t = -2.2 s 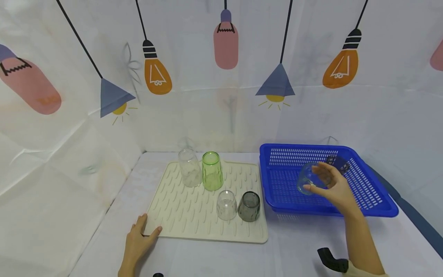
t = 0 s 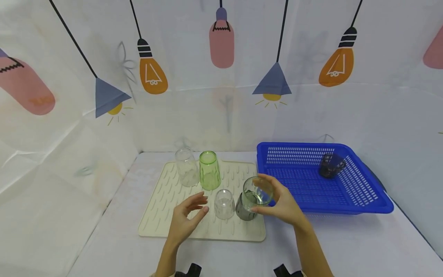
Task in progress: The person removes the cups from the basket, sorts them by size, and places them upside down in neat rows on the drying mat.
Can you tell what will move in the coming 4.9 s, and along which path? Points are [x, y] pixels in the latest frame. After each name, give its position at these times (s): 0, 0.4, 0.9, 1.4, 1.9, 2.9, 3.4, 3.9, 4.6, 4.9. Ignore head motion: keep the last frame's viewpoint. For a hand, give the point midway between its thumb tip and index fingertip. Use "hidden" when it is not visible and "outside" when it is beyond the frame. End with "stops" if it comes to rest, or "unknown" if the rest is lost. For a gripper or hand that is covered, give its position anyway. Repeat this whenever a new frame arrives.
short pale green glass: [257, 193] [252, 196] [247, 196] [244, 196] [243, 194] [236, 194] [235, 194] [234, 193] [236, 194] [238, 194]
left hand: [205, 204] [219, 201] [230, 197] [240, 196] [243, 193] [239, 192] [225, 190] [223, 189] [226, 190] [221, 193]
right hand: [256, 194] [251, 196] [245, 198] [243, 196] [242, 195] [240, 195] [245, 198] [245, 198] stops

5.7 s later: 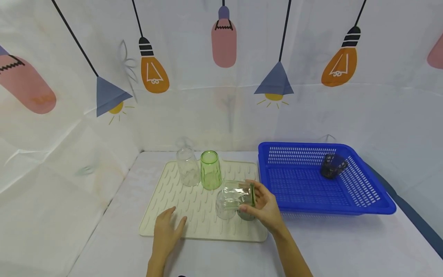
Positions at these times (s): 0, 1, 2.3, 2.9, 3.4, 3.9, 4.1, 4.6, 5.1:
short pale green glass: [238, 195] [234, 197] [208, 197] [206, 204] stops
left hand: [179, 217] [151, 223] [147, 226] stops
right hand: [244, 197] [239, 198] [207, 196] [202, 204] [201, 205] [198, 203] [198, 204] [202, 200] [223, 193]

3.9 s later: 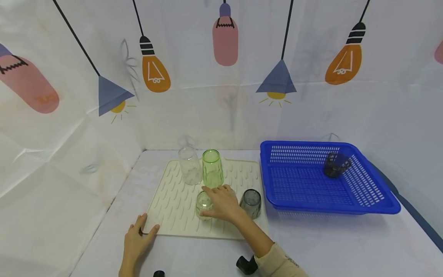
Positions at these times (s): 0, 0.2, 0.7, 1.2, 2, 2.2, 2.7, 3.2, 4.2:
right hand: [200, 202] [200, 203] [203, 199] [225, 192] [265, 182] [272, 181] [294, 174] [315, 167] [334, 164]

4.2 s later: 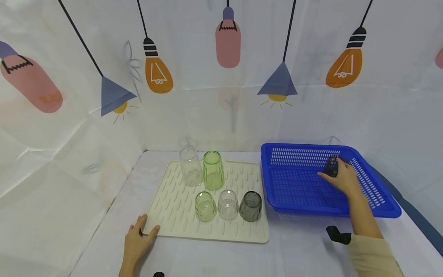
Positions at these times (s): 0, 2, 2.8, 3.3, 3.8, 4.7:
short amber glass: [334, 167] [324, 169] [317, 174] [312, 169] [308, 170] [275, 185]
left hand: [149, 224] [149, 225] [149, 225] [146, 221] [158, 209] [212, 195]
right hand: [334, 166] [333, 165] [319, 172] [317, 167] [312, 167] [277, 182]

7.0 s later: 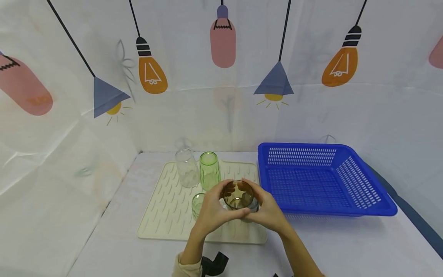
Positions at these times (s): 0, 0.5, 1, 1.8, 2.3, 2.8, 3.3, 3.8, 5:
short amber glass: [238, 196] [238, 198] [235, 192] [239, 190] [243, 193] [242, 195] [234, 202] [227, 200] [178, 200]
left hand: [244, 197] [242, 198] [234, 191] [230, 188] [223, 192] [178, 208] [147, 221] [140, 229] [139, 229]
right hand: [240, 198] [240, 200] [252, 198] [246, 196] [252, 191] [251, 192] [241, 198] [233, 196] [178, 197]

